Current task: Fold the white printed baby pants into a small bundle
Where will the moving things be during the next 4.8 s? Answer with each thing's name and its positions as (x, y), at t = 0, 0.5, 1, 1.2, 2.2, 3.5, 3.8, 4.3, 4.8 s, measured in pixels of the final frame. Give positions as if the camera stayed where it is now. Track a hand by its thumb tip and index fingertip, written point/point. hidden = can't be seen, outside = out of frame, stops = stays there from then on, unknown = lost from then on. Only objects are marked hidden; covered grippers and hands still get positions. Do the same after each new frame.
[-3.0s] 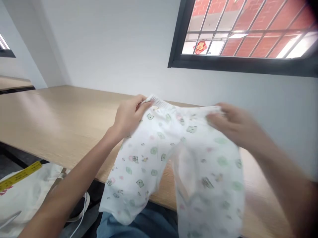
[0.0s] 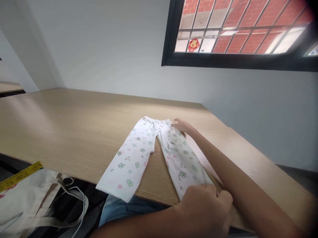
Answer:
white printed baby pants: (161, 155) (137, 155) (133, 157) (155, 161) (151, 161) hidden (148, 155) (145, 146) (147, 155)
left hand: (227, 212)/(221, 205) (128, 173)/(120, 189) (108, 175)/(118, 168) (139, 179)/(148, 177) (146, 215)/(160, 198) unknown
right hand: (173, 126)/(172, 120) (153, 113)/(152, 116) (143, 127)/(140, 127) (152, 131)/(149, 131) (145, 126)/(145, 122) unknown

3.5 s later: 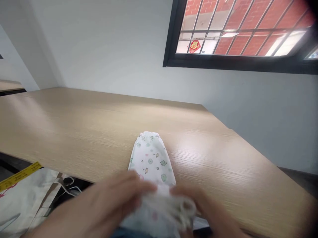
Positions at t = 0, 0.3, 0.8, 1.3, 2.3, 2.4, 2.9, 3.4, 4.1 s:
white printed baby pants: hidden (150, 156) (147, 147) (150, 156) (162, 168) (162, 164) (161, 166) (160, 165) (156, 169)

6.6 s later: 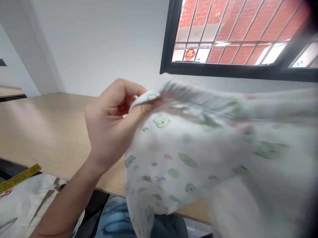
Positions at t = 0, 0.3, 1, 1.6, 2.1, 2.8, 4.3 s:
white printed baby pants: (209, 159) (163, 162) (157, 159) (151, 156) (156, 158) (158, 158) (127, 158)
left hand: (156, 97)/(149, 104) (139, 117)/(139, 120) (141, 125)/(139, 122) (129, 185)/(138, 165) (142, 182)/(138, 183) outside/(209, 212) (103, 174)/(103, 178)

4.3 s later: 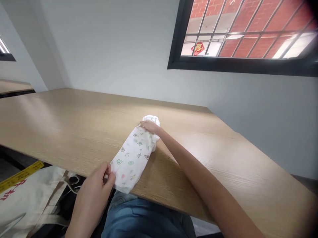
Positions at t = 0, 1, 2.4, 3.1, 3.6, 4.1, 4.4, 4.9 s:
white printed baby pants: (135, 155) (164, 165) (165, 182) (161, 158) (160, 159) (161, 156) (162, 155) (166, 149)
left hand: (112, 171)/(112, 175) (182, 224)/(179, 187) (157, 201)/(168, 200) (156, 131)/(161, 130) (155, 134)/(159, 130) (163, 170)/(159, 164) (156, 180)/(155, 171) (154, 130)/(157, 150)
right hand: (140, 123)/(137, 122) (154, 135)/(151, 128) (188, 212)/(186, 206) (167, 138)/(162, 135) outside/(129, 213) (172, 170)/(168, 168) (181, 185)/(168, 170) (177, 145)/(175, 150)

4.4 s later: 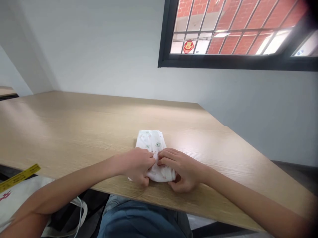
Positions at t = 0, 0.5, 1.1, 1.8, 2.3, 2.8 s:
white printed baby pants: (154, 154) (157, 147) (157, 146) (158, 148) (156, 149) (152, 147)
left hand: (147, 180)/(146, 170) (143, 129)/(148, 149) (145, 137)/(144, 133) (137, 133)/(142, 136) (144, 141)/(144, 144) (142, 156)/(143, 162)
right hand: (172, 182)/(159, 168) (167, 143)/(166, 148) (168, 135)/(168, 135) (181, 142)/(177, 141) (171, 147)/(172, 138) (153, 160)/(153, 145)

